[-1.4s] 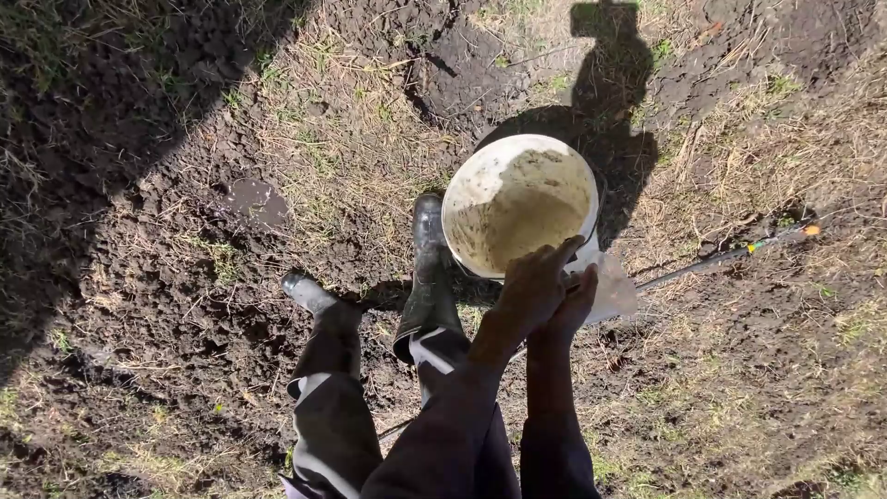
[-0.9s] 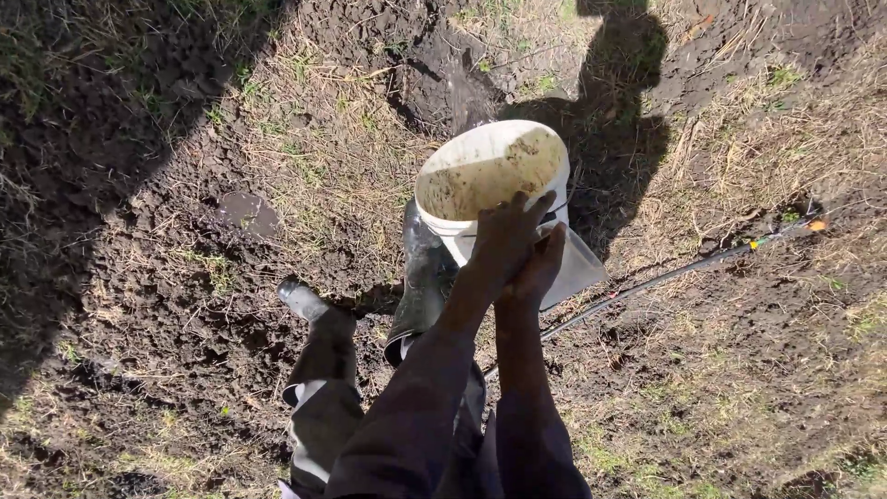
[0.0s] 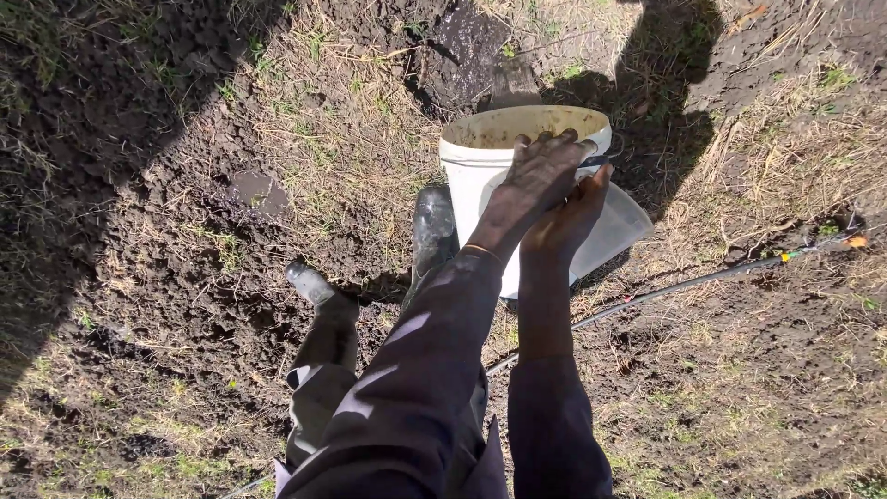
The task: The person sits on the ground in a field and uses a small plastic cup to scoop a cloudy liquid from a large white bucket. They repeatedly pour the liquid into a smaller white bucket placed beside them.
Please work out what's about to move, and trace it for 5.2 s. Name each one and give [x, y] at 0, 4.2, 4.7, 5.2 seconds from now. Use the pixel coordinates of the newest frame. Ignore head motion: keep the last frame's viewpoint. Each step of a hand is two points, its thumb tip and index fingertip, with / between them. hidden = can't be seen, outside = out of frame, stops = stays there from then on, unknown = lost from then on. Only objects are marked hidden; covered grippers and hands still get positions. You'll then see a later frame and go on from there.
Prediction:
small white bucket with wire handle: [510, 180] outside outside outside
clear plastic measuring cup: [610, 229] hidden hidden outside
left hand: [582, 174]/[593, 147] outside outside outside

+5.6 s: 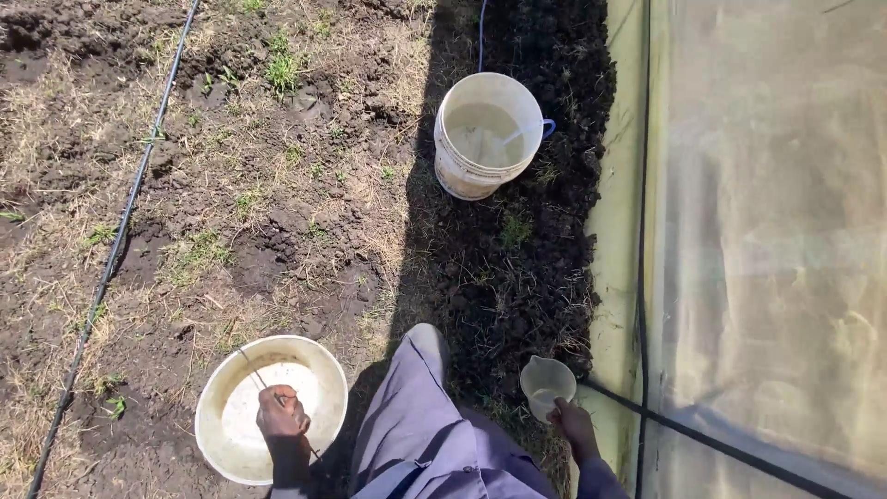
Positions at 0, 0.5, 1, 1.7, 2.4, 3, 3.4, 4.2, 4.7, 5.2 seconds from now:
small white bucket with wire handle: [272, 409] [343, 221] [397, 136] [415, 142] [414, 170] [415, 188] [429, 196] [443, 213] [443, 209] [442, 206]
clear plastic measuring cup: [547, 385] [519, 262] [506, 154] [496, 165] [498, 169] [504, 163] [508, 160] [502, 132] [488, 146] [476, 158]
left hand: [273, 392]/[291, 394] [329, 233]/[340, 237] [396, 152]/[403, 152] [416, 164]/[416, 165] [395, 195]/[389, 199] [409, 219]/[397, 216] [418, 226]/[404, 227] [452, 239]/[437, 245] [455, 235]/[443, 240] [455, 227]/[445, 234]
right hand: [549, 414]/[554, 408] [531, 268]/[531, 285] [516, 158]/[515, 174] [503, 165]/[514, 167] [506, 167]/[514, 171] unknown

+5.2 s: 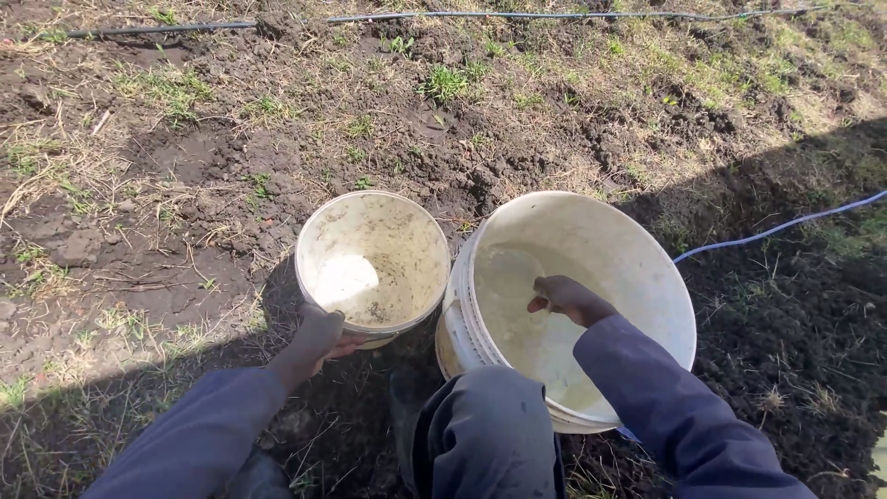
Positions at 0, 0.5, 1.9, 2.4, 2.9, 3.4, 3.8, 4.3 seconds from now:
small white bucket with wire handle: [373, 265] [374, 265] [352, 254] [266, 270] [286, 281] stops
clear plastic measuring cup: [507, 281] [543, 234] [501, 172] [554, 287] [530, 285] [510, 284] [547, 249] [402, 211]
left hand: [338, 309]/[320, 304] [340, 304]/[322, 305] [303, 300]/[279, 294] [221, 331]/[213, 329] [267, 340]/[259, 352] [265, 342]/[228, 363] [269, 354]/[242, 358] [363, 435]/[347, 416]
right hand: [536, 286]/[530, 299] [575, 234]/[570, 254] [523, 196]/[522, 222] [573, 291]/[588, 315] [524, 297]/[539, 297] [536, 295]/[535, 309] [579, 256]/[573, 270] [441, 201]/[443, 222]

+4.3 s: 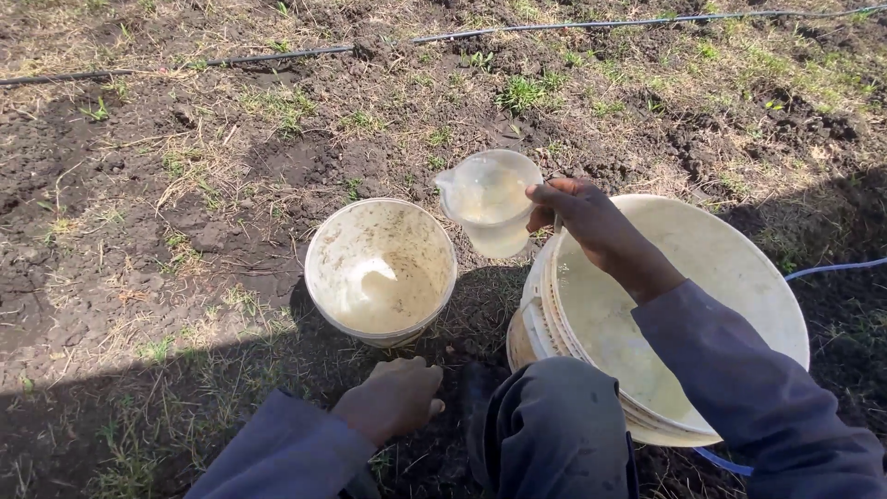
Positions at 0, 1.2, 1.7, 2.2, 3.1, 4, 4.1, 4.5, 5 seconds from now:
clear plastic measuring cup: [492, 201] [583, 164] hidden hidden [582, 186] [438, 147] [434, 149] [480, 170] [657, 267]
left hand: [443, 408]/[428, 390] [376, 345]/[365, 335] [354, 327]/[348, 322] [358, 336]/[352, 332] [422, 372]/[417, 351] [418, 392]/[400, 392] [410, 380]/[395, 378] [383, 354]/[375, 337] [354, 337]/[362, 331]
right hand: [530, 192]/[529, 213] [606, 189]/[610, 214] [641, 297]/[653, 309] [579, 313]/[592, 323] [629, 187]/[614, 213] [431, 208]/[452, 203] [429, 214]/[449, 209] [506, 199]/[507, 218] [621, 283]/[637, 294]

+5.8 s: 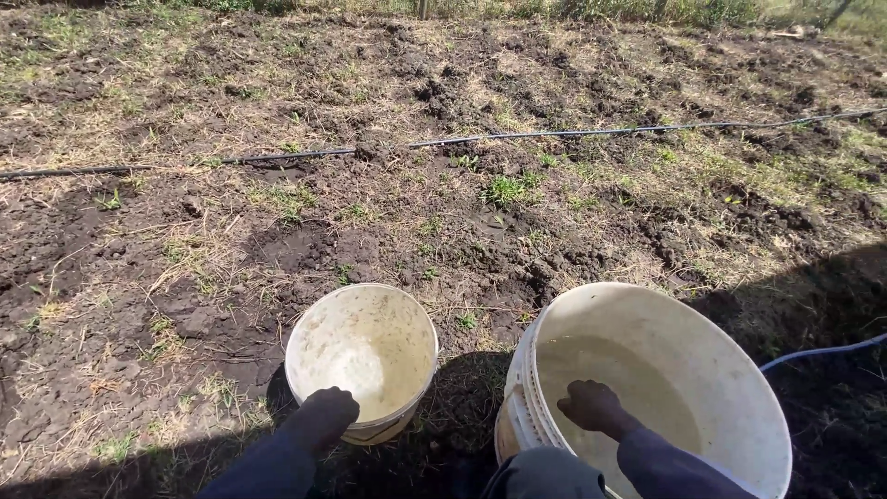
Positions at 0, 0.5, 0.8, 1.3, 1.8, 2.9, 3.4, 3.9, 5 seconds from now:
clear plastic measuring cup: [610, 359] [586, 365] [624, 333] [518, 293] [408, 331] [451, 267] [633, 372] hidden [606, 287]
left hand: [327, 422]/[341, 420] [337, 424]/[346, 425] [353, 427]/[366, 417] [366, 371]/[375, 358] [360, 360]/[366, 359] [297, 379]/[296, 339] [302, 372]/[290, 376] stops
right hand: [565, 399]/[581, 406] [625, 390]/[621, 396] [670, 343]/[656, 362] [558, 293]/[550, 315] [427, 329]/[442, 347] [465, 299]/[478, 306] [651, 377]/[671, 405] [577, 407]/[594, 420] [645, 290]/[645, 313]

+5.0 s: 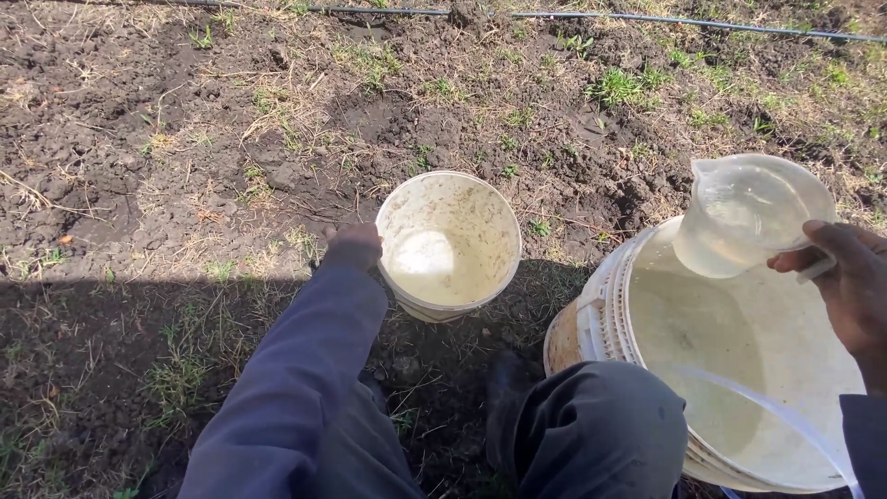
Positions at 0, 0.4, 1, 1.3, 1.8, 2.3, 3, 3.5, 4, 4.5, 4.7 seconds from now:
clear plastic measuring cup: [748, 213] [567, 189] [542, 123] [647, 164] [681, 323] [691, 306] [705, 283] [681, 199] [594, 159] [542, 149] [631, 152]
right hand: [804, 226]/[790, 253] [598, 194]/[615, 219] [537, 185]/[555, 187] [673, 199]/[673, 227] [717, 340]/[737, 356] [633, 348]/[635, 354] [747, 314]/[743, 312] [729, 209]/[724, 239] [574, 202]/[601, 220] [537, 210]/[558, 216] [647, 194]/[660, 219]

